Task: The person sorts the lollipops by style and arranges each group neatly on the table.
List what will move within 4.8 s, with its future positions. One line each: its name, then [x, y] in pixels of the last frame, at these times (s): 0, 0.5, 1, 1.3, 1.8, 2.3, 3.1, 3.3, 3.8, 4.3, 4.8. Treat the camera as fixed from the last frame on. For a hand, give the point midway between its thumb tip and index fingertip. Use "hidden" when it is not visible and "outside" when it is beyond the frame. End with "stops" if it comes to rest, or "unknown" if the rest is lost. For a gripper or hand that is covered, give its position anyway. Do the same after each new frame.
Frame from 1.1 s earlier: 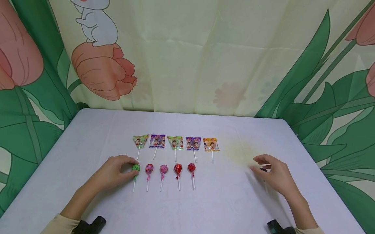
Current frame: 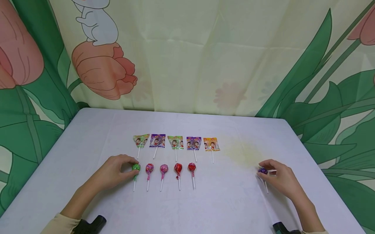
purple round lollipop: [263, 172] [263, 172] [262, 172] [258, 170] [250, 168] [242, 167] [231, 167] [229, 167] [222, 167] [217, 167] [210, 167]
right hand: [261, 171] [261, 172] [261, 172] [256, 169] [247, 168] [241, 167] [230, 166] [228, 166] [220, 167] [215, 168] [209, 167]

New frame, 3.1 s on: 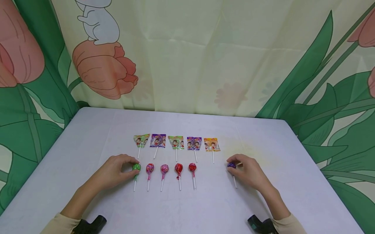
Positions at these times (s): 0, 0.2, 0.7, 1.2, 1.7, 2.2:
purple round lollipop: [231, 167] [230, 167] [223, 167] [218, 167] [211, 168] [207, 168]
right hand: [230, 167] [228, 166] [220, 167] [215, 168] [209, 168] [204, 168]

